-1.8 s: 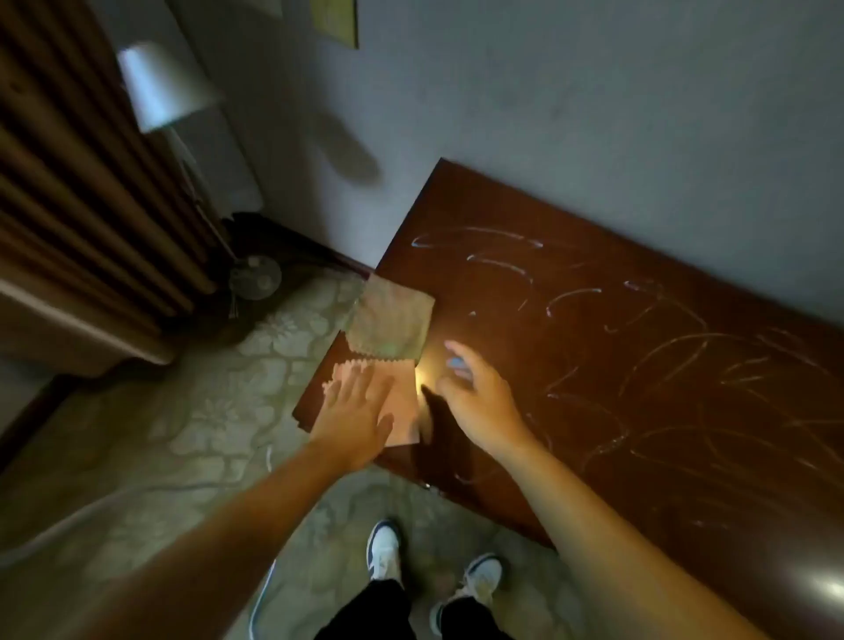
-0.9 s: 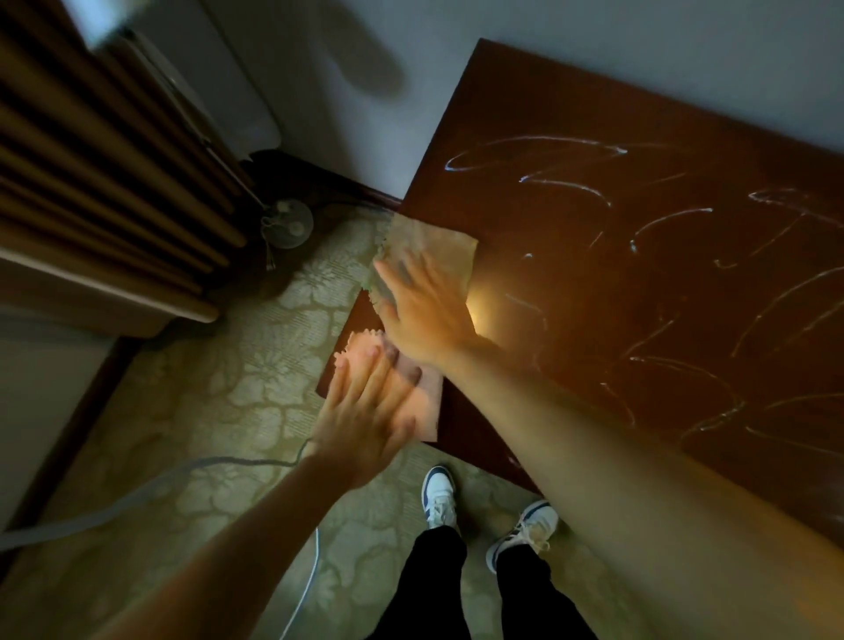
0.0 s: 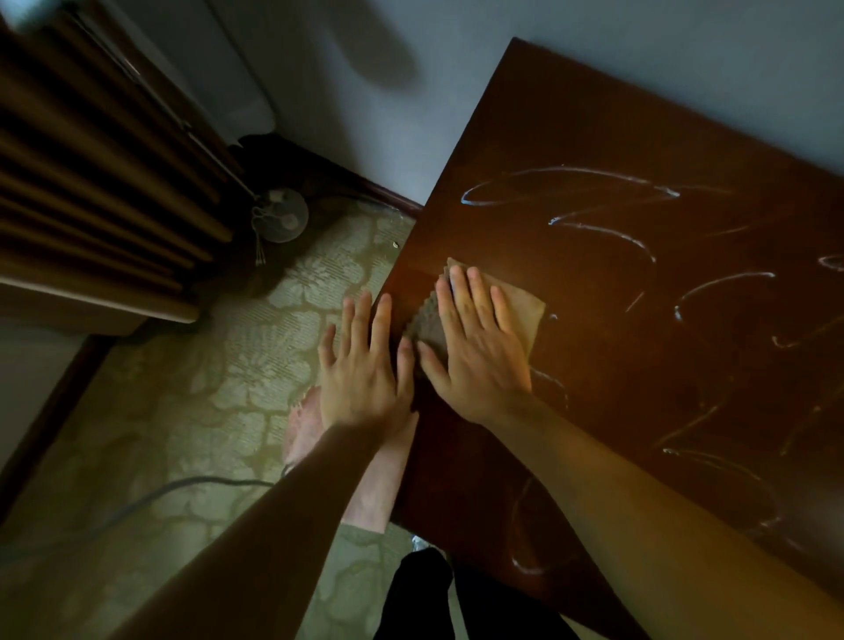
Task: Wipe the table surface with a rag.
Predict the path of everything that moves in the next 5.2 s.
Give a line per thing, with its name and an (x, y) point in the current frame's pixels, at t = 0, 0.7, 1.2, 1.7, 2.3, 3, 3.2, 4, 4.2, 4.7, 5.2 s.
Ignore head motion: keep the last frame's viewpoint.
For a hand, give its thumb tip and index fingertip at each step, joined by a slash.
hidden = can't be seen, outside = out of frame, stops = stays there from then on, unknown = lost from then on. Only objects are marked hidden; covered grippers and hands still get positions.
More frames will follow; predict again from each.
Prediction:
olive-green rag with zigzag edge: (475, 317) (474, 279) (512, 117) (490, 181) (497, 222) (530, 233) (575, 143) (597, 137) (548, 256) (614, 183) (584, 256)
left hand: (401, 338)/(379, 299) (405, 290)/(387, 275) (435, 242)/(405, 234) (434, 238)/(407, 237) (442, 241)/(408, 243) (439, 242)/(406, 240) (442, 241)/(407, 239) (446, 240)/(407, 241) (446, 241)/(406, 240) (439, 247)/(406, 241) (441, 246)/(408, 242)
right hand: (423, 340)/(450, 278) (426, 313)/(441, 247) (472, 126)/(493, 73) (449, 197)/(448, 139) (462, 249)/(460, 190) (492, 258)/(495, 203) (534, 152)/(540, 100) (552, 145)/(562, 96) (509, 272)/(513, 215) (567, 193)/(582, 142) (543, 267)/(551, 214)

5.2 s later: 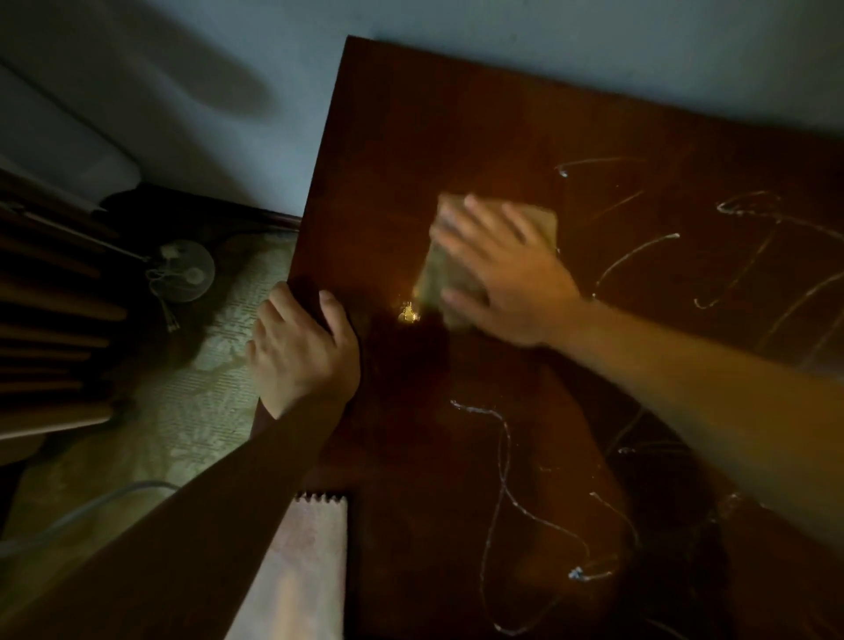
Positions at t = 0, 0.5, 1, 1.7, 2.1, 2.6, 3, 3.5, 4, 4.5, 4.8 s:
olive-green rag with zigzag edge: (487, 261) (504, 254) (470, 141) (493, 131) (562, 138) (414, 270) (506, 213) (486, 277) (445, 491) (455, 453) (433, 570)
right hand: (445, 287)/(440, 224) (454, 271)/(472, 212) (423, 138)/(457, 90) (444, 127)/(476, 83) (514, 132)/(540, 88) (365, 292)/(375, 239) (454, 210)/(485, 166) (439, 288)/(452, 235) (392, 506)/(410, 439) (403, 460)/(428, 396) (375, 588)/(389, 514)

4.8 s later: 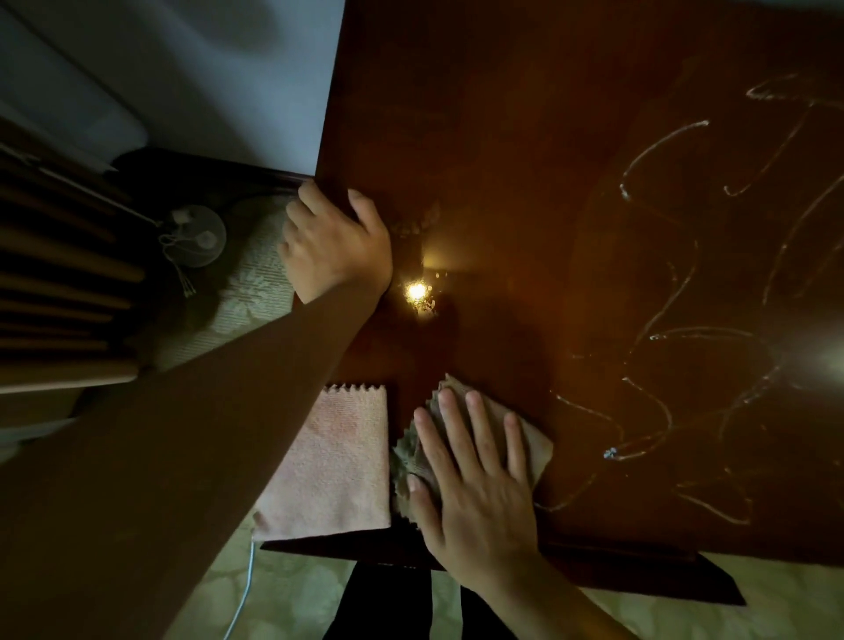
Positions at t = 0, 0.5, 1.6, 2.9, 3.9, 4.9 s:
olive-green rag with zigzag edge: (471, 455) (463, 373) (491, 448) (507, 417) (664, 384) (574, 323)
left hand: (353, 193)/(309, 191) (350, 192)/(308, 189) (492, 277)/(469, 226) (493, 277)/(469, 228) stops
right hand: (416, 473)/(425, 408) (410, 382)/(429, 324) (441, 454)/(471, 391) (452, 413)/(491, 359) (609, 377)/(642, 329) (521, 318)/(556, 267)

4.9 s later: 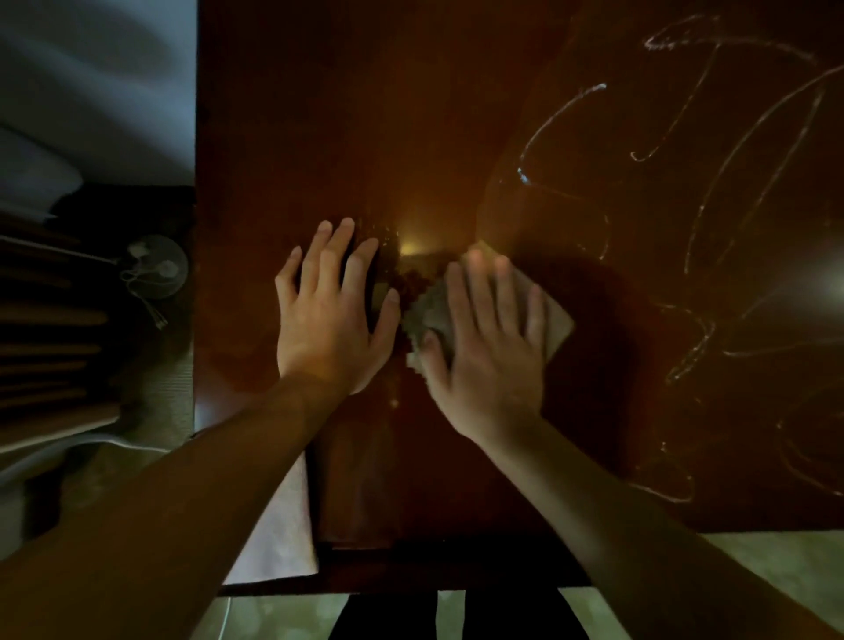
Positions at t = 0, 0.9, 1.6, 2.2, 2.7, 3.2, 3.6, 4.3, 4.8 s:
olive-green rag with zigzag edge: (488, 322) (517, 286) (514, 278) (491, 247) (552, 231) (630, 243) (470, 255) (525, 313) (681, 286)
left hand: (389, 288)/(361, 242) (389, 287)/(361, 241) (388, 287)/(360, 240) (387, 287)/(360, 240) (388, 287)/(362, 241) (387, 286)/(361, 240) (386, 288)/(360, 239) (384, 286)/(360, 240) (505, 321)/(485, 276)
right hand: (431, 326)/(465, 265) (465, 295)/(493, 234) (463, 287)/(488, 226) (435, 257)/(466, 194) (499, 229)/(544, 172) (574, 235)/(613, 182) (416, 259)/(451, 204) (477, 315)/(506, 257) (624, 282)/(658, 233)

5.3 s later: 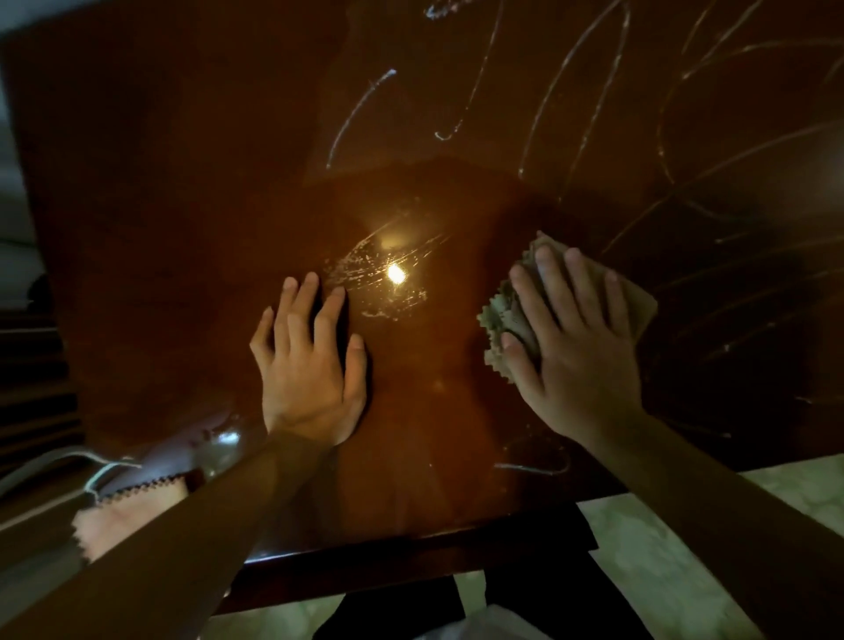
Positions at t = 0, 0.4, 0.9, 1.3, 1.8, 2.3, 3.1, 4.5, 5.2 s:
olive-green rag with zigzag edge: (566, 314) (422, 426) (454, 429) (612, 435) (479, 443) (438, 423) (491, 248) (438, 283) (417, 174)
left hand: (351, 331)/(327, 287) (355, 332)/(329, 287) (354, 332)/(331, 287) (356, 334)/(332, 289) (354, 331)/(331, 286) (355, 329)/(330, 285) (356, 332)/(333, 289) (353, 330)/(332, 286) (360, 235)/(334, 209)
right hand: (510, 332)/(526, 271) (365, 441)/(376, 380) (402, 420)/(440, 367) (559, 415)/(603, 365) (423, 438)/(458, 381) (381, 429)/(416, 371) (438, 253)/(469, 195) (387, 307)/(399, 245) (366, 192)/(376, 126)

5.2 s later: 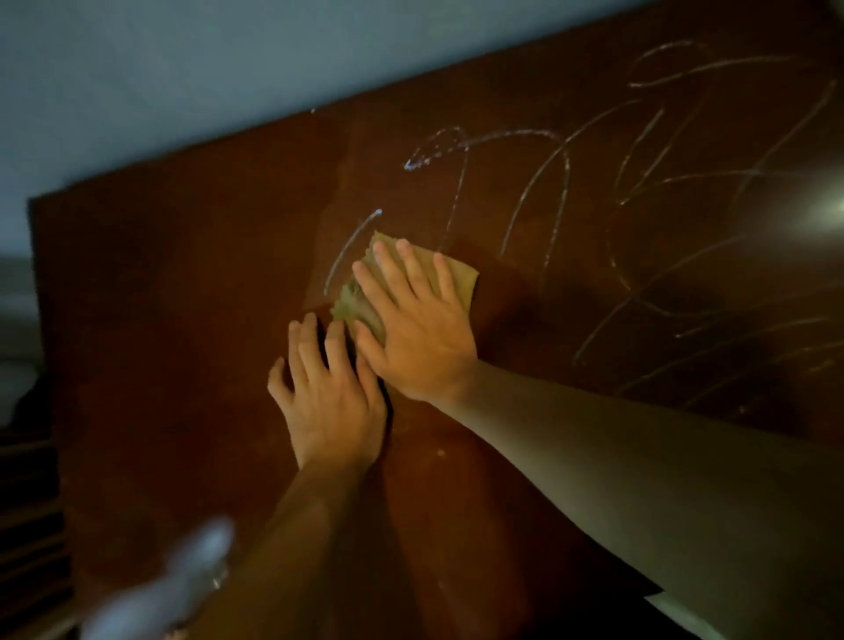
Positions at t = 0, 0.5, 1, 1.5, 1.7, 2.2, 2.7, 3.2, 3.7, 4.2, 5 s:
olive-green rag with zigzag edge: (405, 296) (409, 292) (383, 297) (315, 270) (336, 223) (338, 230) (357, 244) (364, 155) (420, 141) (454, 235) (492, 101)
left hand: (357, 356)/(330, 331) (357, 361)/(334, 330) (355, 361)/(322, 331) (360, 361)/(326, 336) (359, 360)/(325, 333) (360, 360)/(325, 334) (364, 363)/(327, 333) (361, 360)/(325, 333) (360, 360)/(325, 333) (414, 302)/(396, 274) (418, 265)/(378, 244)
right hand: (360, 316)/(366, 259) (366, 319)/(371, 265) (345, 336)/(331, 286) (290, 300)/(258, 277) (309, 250)/(281, 219) (311, 261)/(289, 217) (326, 275)/(316, 227) (331, 176)/(329, 130) (386, 163)/(381, 119) (417, 263)/(405, 214) (451, 113)/(453, 69)

